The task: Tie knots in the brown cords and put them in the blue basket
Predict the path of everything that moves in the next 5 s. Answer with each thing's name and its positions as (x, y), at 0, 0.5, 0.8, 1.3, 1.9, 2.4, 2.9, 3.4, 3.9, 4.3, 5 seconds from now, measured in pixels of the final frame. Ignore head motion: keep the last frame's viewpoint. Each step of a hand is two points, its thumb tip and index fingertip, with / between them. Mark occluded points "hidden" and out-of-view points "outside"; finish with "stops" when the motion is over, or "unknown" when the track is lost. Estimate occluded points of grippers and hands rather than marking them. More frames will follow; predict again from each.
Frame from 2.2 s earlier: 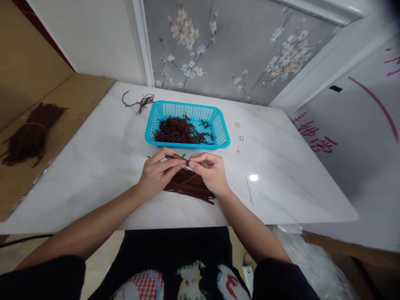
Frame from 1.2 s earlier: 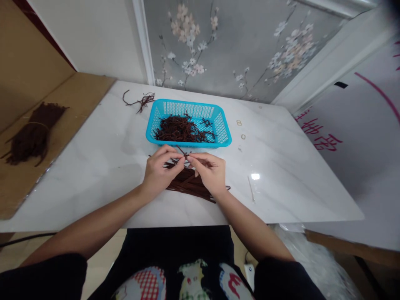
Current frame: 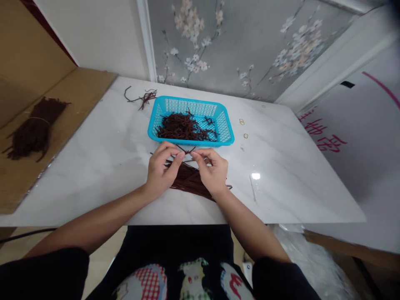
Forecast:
left hand: (182, 153)/(183, 158) (184, 155)/(185, 161) (186, 158)/(187, 164) (182, 154)/(182, 160) (185, 153)/(183, 157) (190, 160)/(185, 162) (187, 154)/(186, 159) (186, 157)/(188, 158) (180, 160)/(180, 162) (183, 160)/(184, 162) (183, 153)/(182, 159)
right hand: (193, 154)/(192, 154) (189, 158)/(188, 155) (192, 156)/(189, 155) (191, 159)/(202, 154) (190, 157)/(191, 150) (194, 154)/(193, 153) (189, 159)/(191, 157) (190, 158)/(191, 156) (185, 163)/(184, 161) (186, 161)/(187, 162) (191, 154)/(206, 147)

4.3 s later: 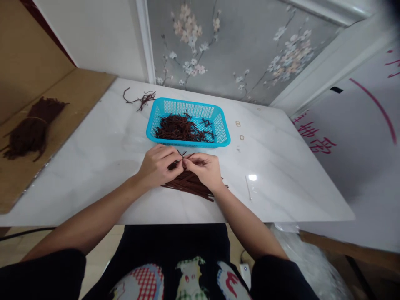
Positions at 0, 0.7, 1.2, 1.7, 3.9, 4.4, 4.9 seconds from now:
right hand: (184, 160)/(184, 162) (189, 154)/(203, 148) (187, 158)/(197, 151) (189, 160)/(198, 157) unknown

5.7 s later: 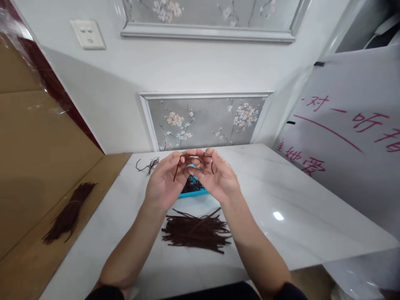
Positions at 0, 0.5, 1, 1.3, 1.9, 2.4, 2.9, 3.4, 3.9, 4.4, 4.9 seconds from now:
left hand: (181, 156)/(183, 163) (190, 157)/(186, 152) (188, 158)/(186, 155) (188, 159)/(191, 156) (192, 160)/(188, 150) (193, 162)/(192, 160) (189, 162)/(189, 164) (196, 165)/(193, 158) (193, 163)/(195, 160) (191, 160)/(194, 159) (189, 158)/(191, 160)
right hand: (212, 149)/(206, 157) (200, 153)/(198, 153) (197, 156)/(200, 153) (193, 161)/(195, 155) (193, 159)/(192, 156) (196, 158)/(194, 156) (194, 162)/(196, 159) (198, 158)/(199, 155) (197, 159)/(199, 157) (194, 158)/(195, 157) (195, 158)/(192, 157)

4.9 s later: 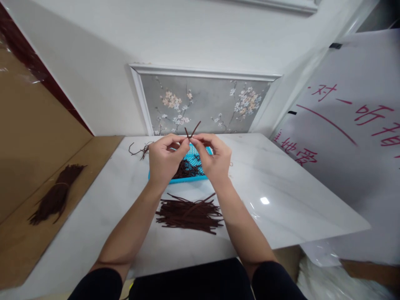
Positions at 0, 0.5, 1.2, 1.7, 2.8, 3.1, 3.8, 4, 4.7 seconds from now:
brown cord: hidden hidden hidden hidden (192, 201) (190, 183) (188, 129) (187, 116) (188, 121)
blue plastic basket: (185, 164) (185, 164) (185, 164) (185, 164) (185, 158) (184, 154) stops
left hand: (187, 141)/(190, 143) (193, 138)/(190, 144) (187, 138)/(188, 149) (185, 138)/(185, 149) (178, 151)/(165, 164) (191, 180)/(190, 184) (179, 127)/(180, 138) (179, 115)/(180, 119) (186, 117)/(186, 118)
right hand: (194, 140)/(191, 140) (195, 139)/(193, 139) (193, 141)/(192, 142) (193, 141)/(192, 143) (194, 205)/(193, 202) (191, 187)/(190, 191) (198, 129)/(200, 135) (203, 117)/(203, 121) (189, 122)/(193, 123)

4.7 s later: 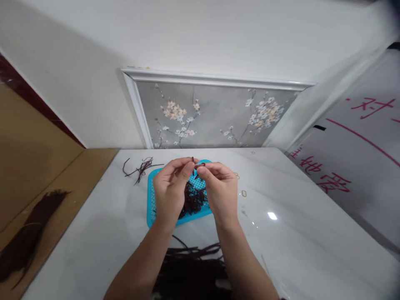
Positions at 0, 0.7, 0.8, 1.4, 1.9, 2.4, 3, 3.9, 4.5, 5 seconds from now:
brown cord: (196, 166) (199, 167) (200, 165) (202, 166) (202, 172) (199, 173) (203, 172) (199, 170) (198, 169) (196, 169)
left hand: (193, 162)/(192, 161) (194, 170)/(197, 166) (195, 169)/(200, 166) (198, 169)/(197, 162) (198, 175)/(203, 175) (197, 172)/(197, 171) (197, 176)/(202, 175) (194, 174)/(198, 173) (196, 174)/(196, 177) (194, 168)/(192, 174)
right hand: (197, 167)/(202, 166) (199, 168)/(204, 163) (198, 169)/(202, 165) (198, 169)/(201, 167) (204, 168)/(203, 171) (199, 174)/(203, 172) (204, 174)/(210, 172) (199, 174)/(201, 171) (200, 175)/(200, 171) (199, 173)/(195, 171)

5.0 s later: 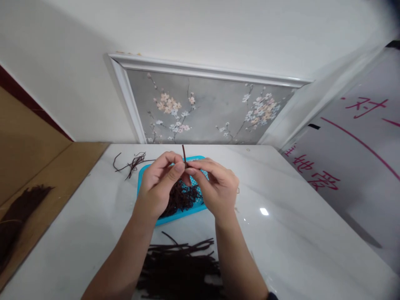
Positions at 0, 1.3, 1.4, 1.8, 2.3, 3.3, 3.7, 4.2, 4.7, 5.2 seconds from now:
brown cord: (186, 164) (179, 160) (178, 161) (181, 163) (181, 161) (186, 162) (186, 188) (177, 216) (179, 225) (185, 221)
left hand: (183, 163)/(182, 169) (178, 164)/(179, 164) (177, 165)/(178, 165) (178, 165)/(181, 165) (177, 165)/(179, 165) (184, 167)/(186, 165) (177, 187)/(180, 196) (171, 212)/(174, 222) (175, 222)/(179, 223) (180, 225)/(185, 227)
right hand: (189, 169)/(184, 166) (188, 168)/(178, 164) (188, 168)/(177, 165) (189, 169)/(179, 168) (188, 166)/(182, 163) (191, 165)/(189, 162) (190, 188)/(189, 190) (180, 217)/(180, 219) (180, 230)/(180, 233) (184, 226)/(187, 224)

